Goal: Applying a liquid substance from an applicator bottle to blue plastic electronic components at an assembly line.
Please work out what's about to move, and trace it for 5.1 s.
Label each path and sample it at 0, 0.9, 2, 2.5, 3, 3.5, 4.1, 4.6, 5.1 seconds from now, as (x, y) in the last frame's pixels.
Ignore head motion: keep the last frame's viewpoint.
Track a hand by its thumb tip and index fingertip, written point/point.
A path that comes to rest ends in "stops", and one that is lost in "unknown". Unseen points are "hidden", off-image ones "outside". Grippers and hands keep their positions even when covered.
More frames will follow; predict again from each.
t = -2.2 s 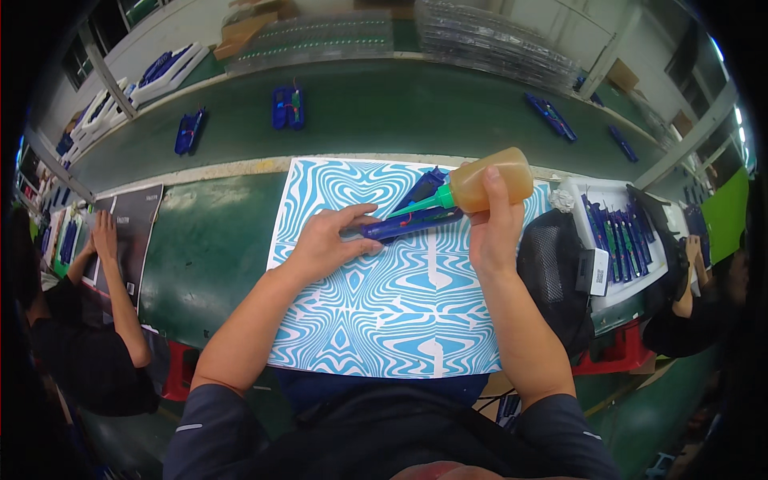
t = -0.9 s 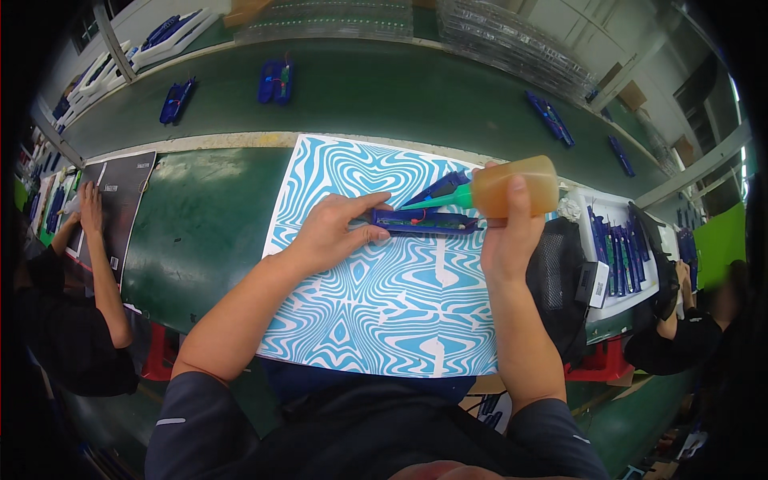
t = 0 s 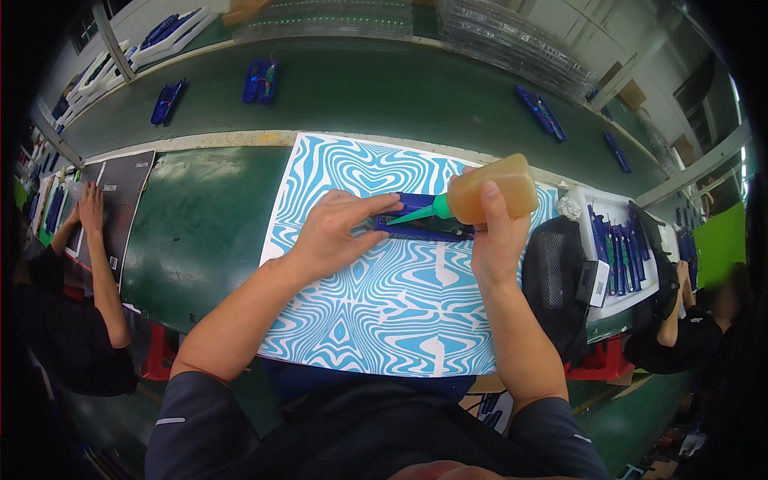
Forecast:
amber squeeze bottle with green nozzle: (485, 193) (482, 193) (473, 173) (463, 169) (452, 173) (448, 169) (501, 168) (493, 182) (470, 202)
blue plastic electronic component: (422, 218) (421, 218) (338, 90) (330, 86) stops
blue plastic electronic component: (540, 113) (540, 113) (540, 113) (540, 113) (513, 98) (518, 107) (448, 175) (426, 210) (403, 209)
left hand: (381, 238)/(398, 202) (379, 236)/(396, 202) (344, 104)/(335, 74) (460, 83)/(455, 79) (517, 127)/(511, 119) (487, 119)/(483, 118) (395, 187)/(392, 167) (380, 242)/(381, 197) (387, 247)/(388, 203)
right hand: (491, 184)/(495, 165) (484, 184)/(493, 164) (499, 160)/(473, 155) (483, 154)/(455, 150) (460, 153)/(440, 148) (462, 155)/(440, 152) (525, 159)/(494, 147) (504, 173)/(498, 160) (467, 200)/(476, 172)

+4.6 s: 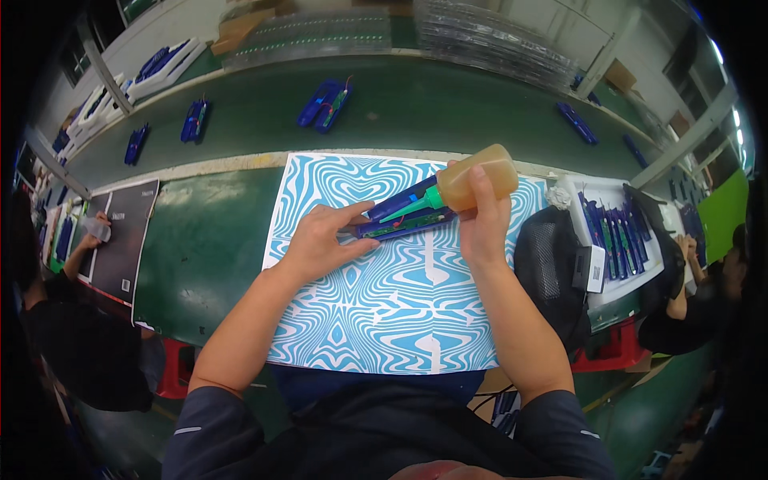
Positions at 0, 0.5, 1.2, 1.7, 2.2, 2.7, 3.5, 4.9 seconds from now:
amber squeeze bottle with green nozzle: (472, 180) (448, 201) (472, 186) (479, 183) (460, 190) (462, 190) (486, 178) (435, 172)
blue plastic electronic component: (404, 212) (395, 217) (402, 212) (407, 219) (408, 219) (410, 219) (412, 215) (351, 108)
left hand: (371, 248)/(368, 206) (378, 253)/(375, 211) (376, 251)/(374, 212) (373, 248)/(377, 208) (373, 245)/(385, 210) (373, 243)/(384, 210) (368, 241)/(380, 205) (462, 95)/(455, 82)
right hand: (479, 170)/(476, 158) (442, 199)/(452, 172) (466, 179)/(474, 161) (493, 166)/(481, 163) (464, 179)/(468, 164) (463, 180)/(469, 164) (507, 160)/(480, 160) (452, 156)/(427, 157)

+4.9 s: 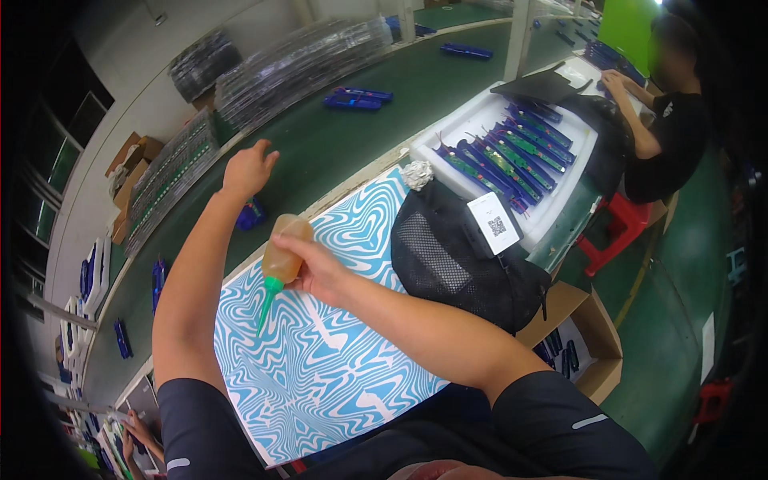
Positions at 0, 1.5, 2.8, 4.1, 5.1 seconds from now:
amber squeeze bottle with green nozzle: (284, 252) (284, 254) (286, 280) (296, 254) (288, 273)
blue plastic electronic component: (359, 98) (291, 176) (244, 329) (247, 333) (247, 335)
left hand: (276, 155)/(266, 146) (276, 198)/(265, 192) (286, 345)/(271, 316) (283, 344)/(265, 322) (286, 346)/(267, 322)
right hand: (278, 235)/(277, 240) (277, 242)/(275, 243) (272, 285)/(278, 249) (280, 249)/(293, 220) (272, 279)/(282, 241)

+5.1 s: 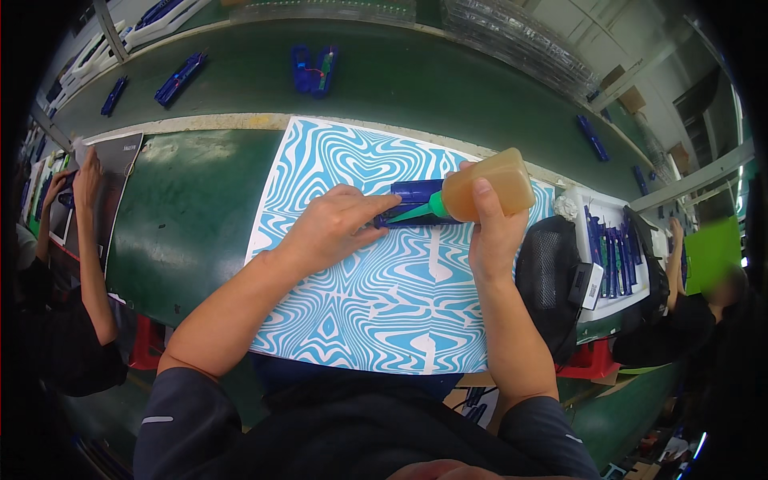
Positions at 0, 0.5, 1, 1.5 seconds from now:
amber squeeze bottle with green nozzle: (482, 188) (487, 183) (511, 175) (475, 172)
blue plastic electronic component: (419, 205) (419, 201) (423, 195) (391, 142)
left hand: (378, 234)/(394, 201) (376, 232)/(391, 198) (374, 227)/(385, 194) (353, 170)/(341, 136)
right hand: (479, 182)/(492, 160) (486, 174)/(497, 155) (537, 163)/(511, 154) (503, 160)/(477, 152)

